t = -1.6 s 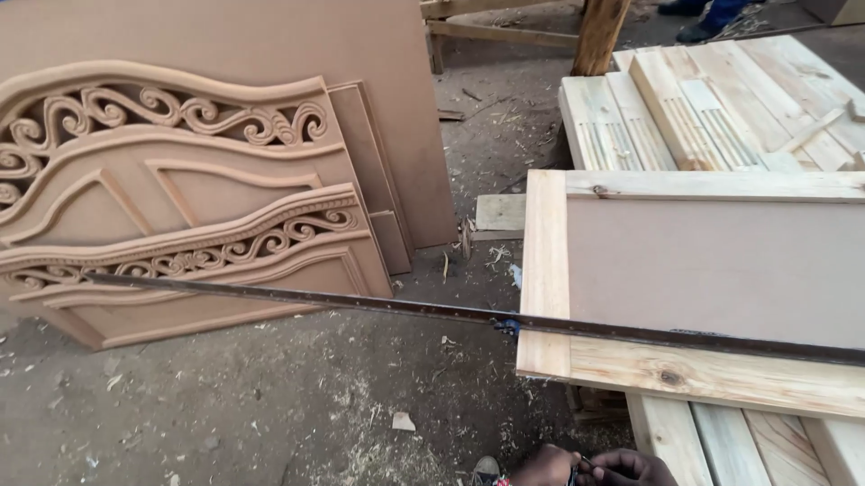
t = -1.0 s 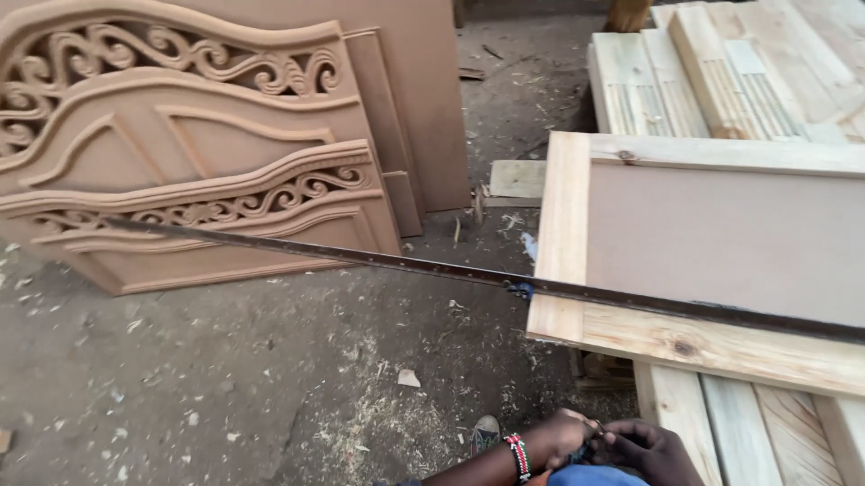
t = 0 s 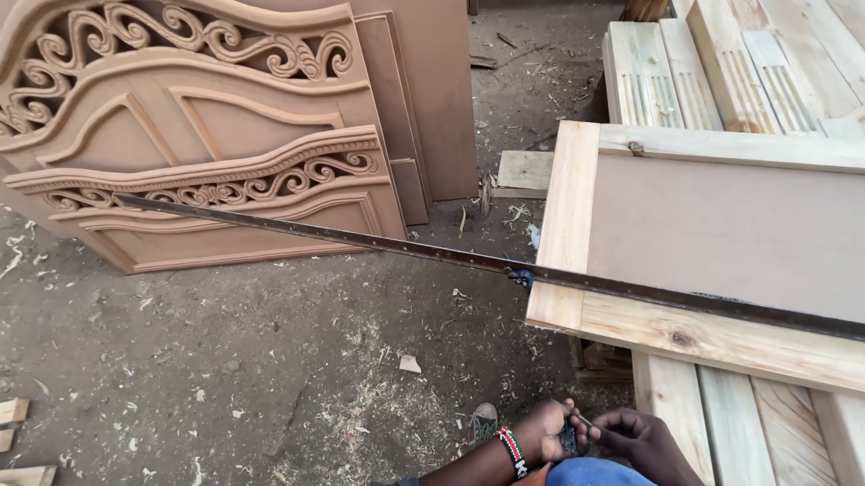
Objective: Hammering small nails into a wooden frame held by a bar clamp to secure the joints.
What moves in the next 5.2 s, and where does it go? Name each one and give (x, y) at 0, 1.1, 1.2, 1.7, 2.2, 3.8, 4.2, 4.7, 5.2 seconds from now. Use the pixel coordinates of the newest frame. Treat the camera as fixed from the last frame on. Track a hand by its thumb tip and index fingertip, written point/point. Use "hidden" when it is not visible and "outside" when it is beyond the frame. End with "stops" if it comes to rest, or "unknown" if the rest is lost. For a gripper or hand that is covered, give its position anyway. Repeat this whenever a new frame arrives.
green claw hammer: hidden hidden hidden outside outside outside outside (634, 365) (625, 353)
bunch of small nails: (568, 437) (556, 369) (558, 371) (567, 413) hidden hidden hidden hidden (530, 318)
small steel nail: (582, 418) (572, 375) (572, 371) (584, 400) hidden hidden hidden (548, 390) (557, 323)
left hand: (575, 409)/(575, 411) (552, 339)/(551, 345) (553, 339)/(554, 343) (581, 386)/(589, 398) (584, 423)/(586, 429) outside (608, 477)/(611, 480) (551, 381)/(557, 390) (555, 317)/(559, 321)
right hand: (593, 434)/(592, 429) (578, 391)/(576, 385) (580, 387)/(578, 380) (595, 408)/(591, 407) (599, 417)/(596, 417) outside outside (652, 445)/(663, 428) (641, 424)/(650, 399)

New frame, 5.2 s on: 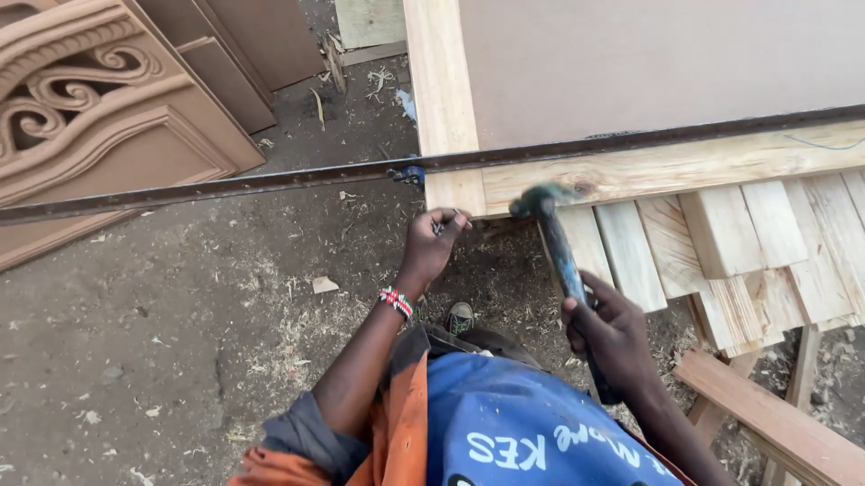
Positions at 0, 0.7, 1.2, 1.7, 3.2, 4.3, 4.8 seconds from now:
green claw hammer: (562, 259) (556, 271) (543, 254) (533, 242) (576, 243) (613, 219) (565, 235)
small steel nail: (468, 223) (475, 198) (482, 209) (481, 204) hidden hidden hidden
left hand: (464, 217)/(469, 219) (472, 205)/(480, 202) (474, 210)/(481, 211) (472, 211)/(478, 213) (400, 203)/(417, 214) (419, 212)/(412, 224) (422, 213)/(423, 224)
right hand: (577, 305)/(578, 273) (564, 324)/(570, 284) (556, 302)/(555, 267) (546, 295)/(543, 260) (567, 305)/(573, 266) (592, 284)/(601, 253) (567, 304)/(571, 265)

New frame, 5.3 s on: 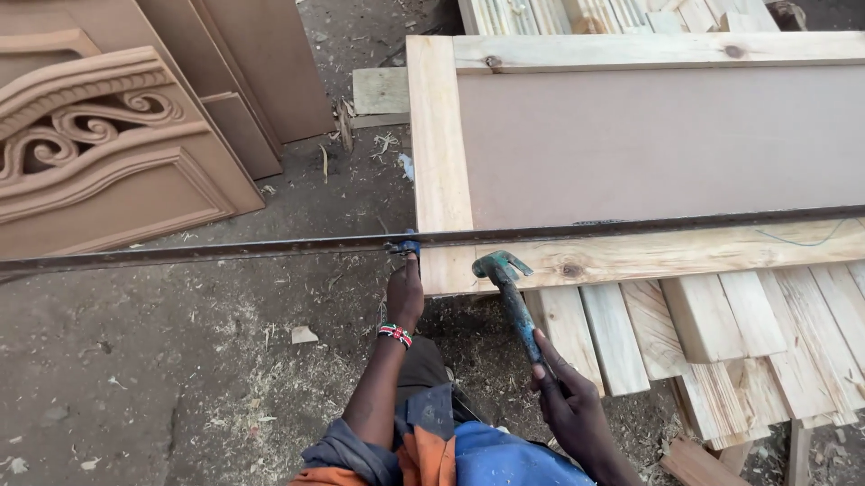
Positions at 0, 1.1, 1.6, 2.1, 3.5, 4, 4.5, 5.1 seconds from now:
green claw hammer: (518, 311) (511, 319) (529, 309) (506, 317) (506, 317) (526, 326) (500, 314) (522, 313)
left hand: (411, 255)/(411, 291) (432, 259)/(416, 290) (433, 260)/(415, 293) (432, 261)/(414, 294) (430, 260)/(415, 295) (402, 281)/(416, 294) (489, 329)/(505, 347) (484, 336)/(499, 362)
right hand: (536, 374)/(539, 332) (540, 378)/(536, 337) (544, 381)/(548, 340) (532, 377)/(528, 340) (528, 375)/(526, 335) (529, 375)/(547, 373) (486, 359)/(492, 361) (494, 359)/(505, 372)

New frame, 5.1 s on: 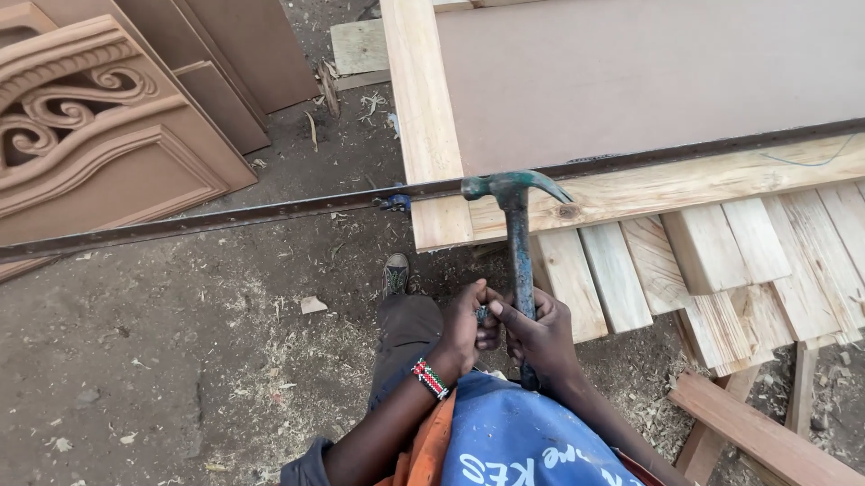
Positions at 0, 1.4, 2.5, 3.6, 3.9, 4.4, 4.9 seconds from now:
bunch of small nails: (481, 315) (500, 343) (480, 328) (483, 331) hidden hidden hidden
small steel nail: hidden (504, 295) (503, 303) (502, 305) (502, 304) (483, 275) (451, 233)
left hand: (484, 282)/(500, 306) (511, 299)/(513, 298) (485, 305)/(505, 297) (489, 313)/(498, 314) (496, 293)/(501, 311) (471, 278)/(478, 276) (447, 231)/(451, 233)
right hand: (493, 301)/(505, 312) (513, 291)/(522, 302) (517, 294)/(518, 302) (516, 296)/(525, 315) (513, 297)/(523, 316) (518, 294)/(522, 305) (538, 311)/(544, 278)

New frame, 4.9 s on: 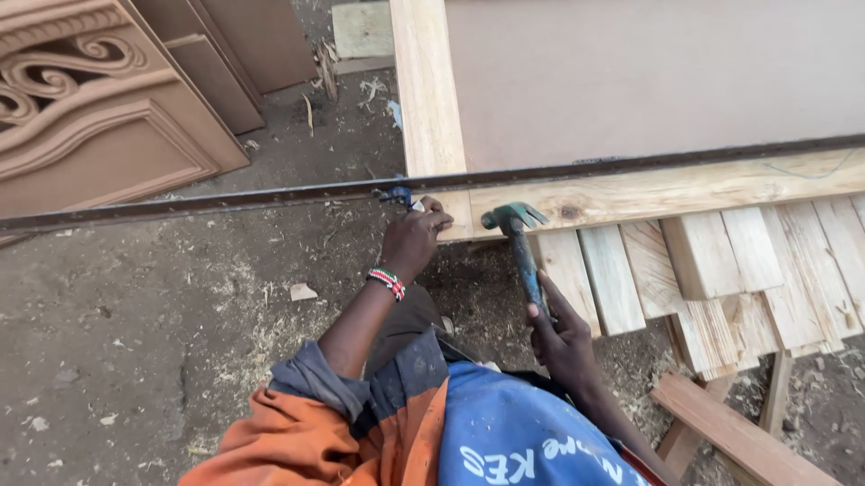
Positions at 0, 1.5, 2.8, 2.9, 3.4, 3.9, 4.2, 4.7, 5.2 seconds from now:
green claw hammer: (524, 262) (503, 264) (533, 270) (532, 268) (527, 260) (514, 244) (512, 240) (505, 238) (513, 225)
bunch of small nails: hidden hidden (442, 214) (441, 214) hidden hidden hidden (429, 207) (422, 203)
small steel nail: (450, 224) (454, 228) (465, 204) (465, 203) (468, 210) (466, 211) (467, 212) hidden hidden
left hand: (446, 222)/(450, 224) (441, 225)/(449, 226) (462, 206)/(465, 205) (463, 207)/(465, 205) (459, 217)/(467, 214) (461, 217)/(466, 211) (459, 217)/(466, 212) (440, 194)/(451, 190) (438, 193)/(449, 190)
right hand: (535, 308)/(543, 275) (522, 311)/(523, 281) (546, 316)/(552, 285) (546, 315)/(551, 285) (536, 312)/(544, 275) (526, 300)/(532, 260) (524, 300)/(530, 259) (527, 297)/(529, 260) (535, 287)/(534, 253)

